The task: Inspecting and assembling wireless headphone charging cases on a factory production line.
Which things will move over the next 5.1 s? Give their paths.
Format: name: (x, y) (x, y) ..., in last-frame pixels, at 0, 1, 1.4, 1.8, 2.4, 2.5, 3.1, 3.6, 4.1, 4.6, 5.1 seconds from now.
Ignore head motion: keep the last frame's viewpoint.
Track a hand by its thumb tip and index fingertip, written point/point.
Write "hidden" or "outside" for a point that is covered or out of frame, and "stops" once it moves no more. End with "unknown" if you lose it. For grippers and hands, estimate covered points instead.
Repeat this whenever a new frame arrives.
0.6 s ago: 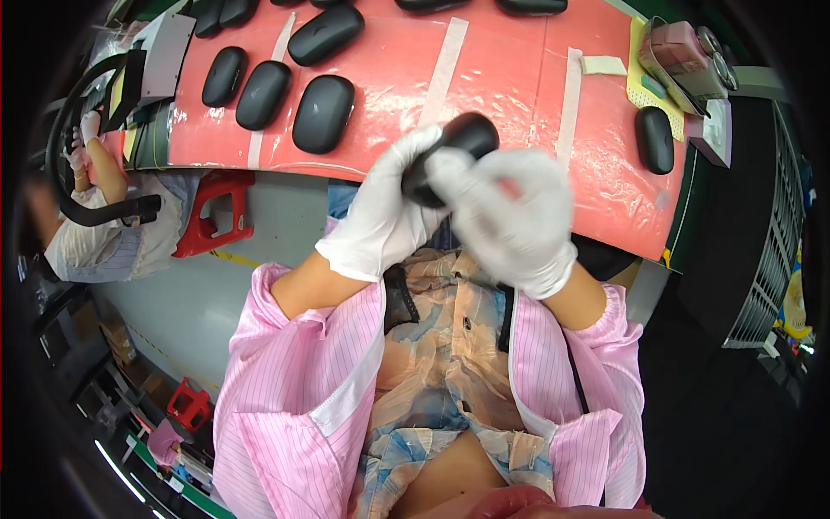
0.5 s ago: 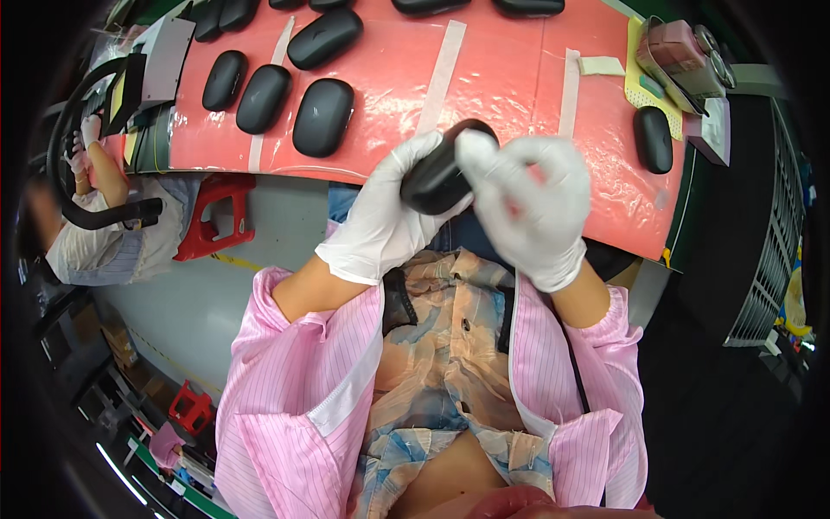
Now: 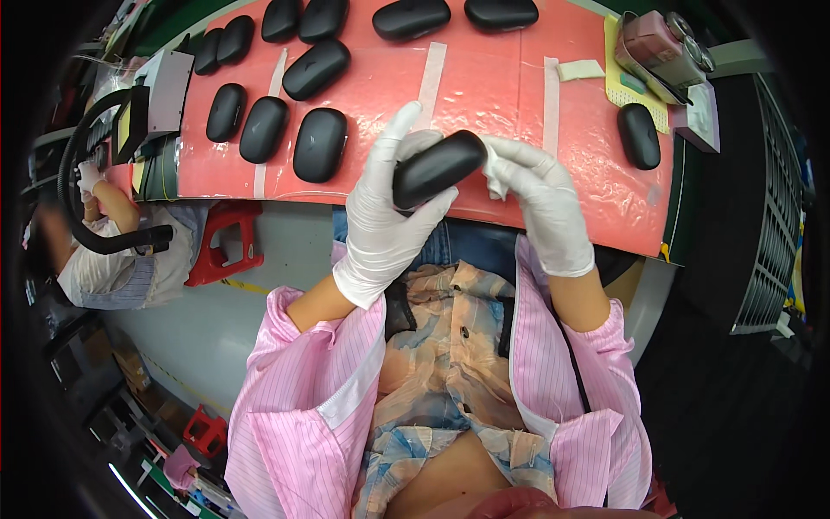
black charging case: (438, 169) (440, 181) (431, 165) (430, 151) (415, 165) (417, 170) (429, 189) (419, 185) (420, 144) (649, 145) (616, 165)
black charging case: (501, 12) (501, 12) (501, 12) (501, 12) (501, 12) (501, 12) (501, 12) (501, 12) (501, 12) (501, 12) (487, 61)
small white wiping cloth: (494, 173) (461, 187) (443, 195) (448, 220) (445, 229) (496, 176) (462, 167) (443, 228) (529, 135) (539, 136) (539, 136)
left hand: (452, 196)/(417, 110) (463, 194)/(414, 101) (380, 120)/(444, 125) (366, 117)/(426, 108) (368, 96)/(469, 108) (374, 93)/(494, 103) (391, 113)/(506, 121) (388, 103)/(508, 112) (367, 67)/(485, 54) (509, 35)/outside (483, 79)/(477, 35)
right hand: (496, 158)/(481, 134) (486, 165)/(468, 137) (476, 194)/(433, 186) (465, 224)/(439, 217) (480, 226)/(435, 218) (507, 190)/(476, 163) (489, 193)/(455, 174) (476, 230)/(442, 227) (539, 179)/(551, 130) (653, 153)/(659, 137) (624, 185)/(635, 160)

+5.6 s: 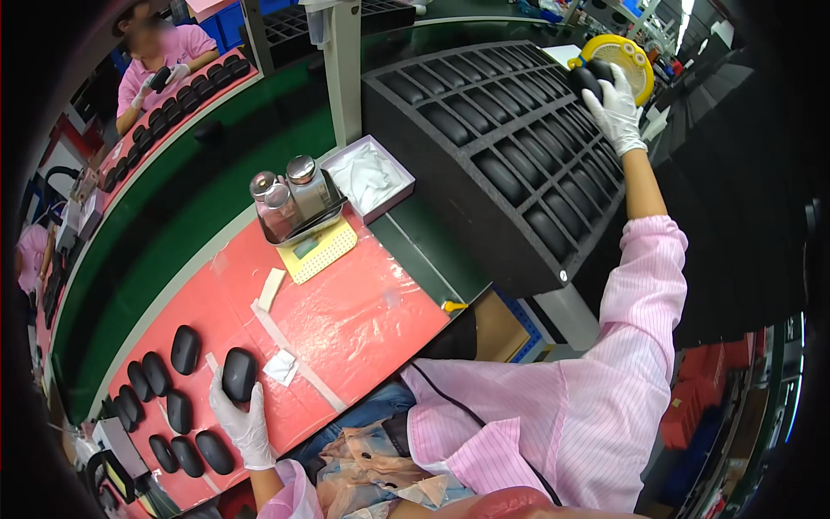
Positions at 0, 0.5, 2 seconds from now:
black charging case: (239, 375) (241, 385) (261, 419)
left hand: (256, 387)/(218, 370) (257, 393)/(221, 376) (273, 447)/(249, 414)
right hand: (586, 93)/(598, 79) (601, 111)/(610, 101) (270, 427)/(246, 390)

